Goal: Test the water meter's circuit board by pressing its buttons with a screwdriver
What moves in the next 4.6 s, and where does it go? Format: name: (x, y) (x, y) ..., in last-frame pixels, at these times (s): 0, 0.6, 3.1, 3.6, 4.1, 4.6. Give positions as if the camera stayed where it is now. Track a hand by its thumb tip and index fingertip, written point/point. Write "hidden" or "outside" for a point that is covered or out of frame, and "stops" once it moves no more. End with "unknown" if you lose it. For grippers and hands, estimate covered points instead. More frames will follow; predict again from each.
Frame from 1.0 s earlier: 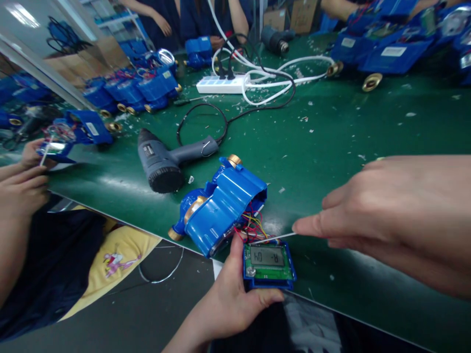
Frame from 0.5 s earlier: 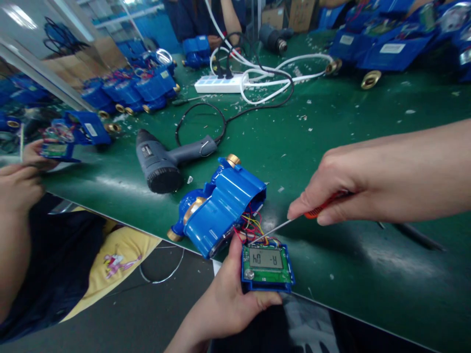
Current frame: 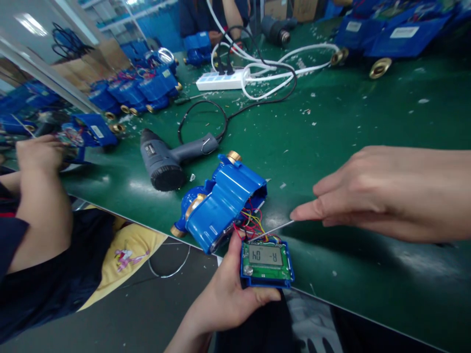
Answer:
orange-handled screwdriver: (307, 219) (312, 230) hidden (298, 215) (293, 201) (275, 195)
LCD circuit board in blue tray: (266, 263) (265, 263) (259, 250) (259, 250) (261, 249) (264, 251)
left hand: (280, 299)/(238, 218) (279, 296)/(241, 219) (272, 278)/(237, 229) (275, 277)/(239, 228) (276, 279)/(243, 226) (275, 281)/(243, 230)

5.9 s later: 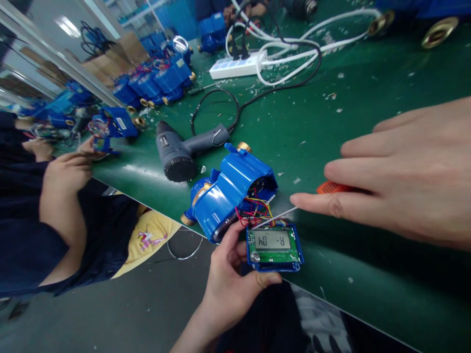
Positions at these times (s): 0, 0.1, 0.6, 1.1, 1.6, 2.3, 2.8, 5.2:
orange-handled screwdriver: (310, 193) (313, 194) (294, 178) (289, 179) (295, 180) (324, 161) (345, 188) (345, 188)
LCD circuit board in blue tray: (273, 247) (273, 247) (274, 256) (275, 257) (277, 262) (278, 259) (276, 256) (280, 249)
left hand: (286, 276)/(252, 224) (286, 279)/(252, 225) (284, 290)/(260, 224) (285, 291)/(261, 225) (286, 302)/(261, 228) (289, 300)/(265, 227) (296, 295)/(262, 226) (293, 281)/(254, 222)

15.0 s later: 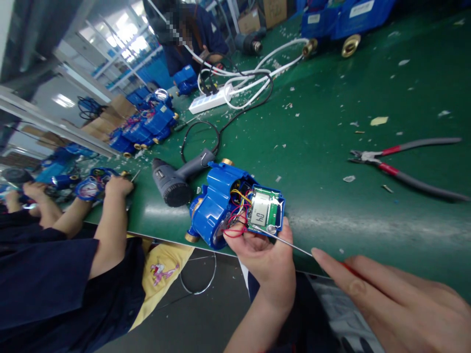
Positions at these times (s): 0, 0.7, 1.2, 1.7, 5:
right hand: (334, 289)/(302, 252) (367, 288)/(318, 257) (379, 289)/(325, 255) (373, 290)/(317, 257) (353, 295)/(307, 257)

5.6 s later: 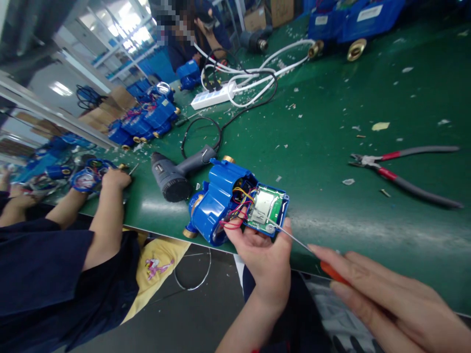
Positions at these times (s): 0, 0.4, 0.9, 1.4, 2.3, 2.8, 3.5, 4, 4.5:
orange-handled screwdriver: (315, 256) (279, 215) (252, 219) (251, 195) (302, 175) (294, 187) (297, 187) stops
LCD circuit board in blue tray: (267, 211) (270, 211) (269, 198) (263, 213) (274, 210) stops
right hand: (328, 266)/(316, 238) (291, 229)/(286, 234) (272, 224)/(271, 230) (273, 208)/(283, 213) (292, 185)/(292, 199) (288, 204)/(290, 213) (288, 204)/(298, 214) stops

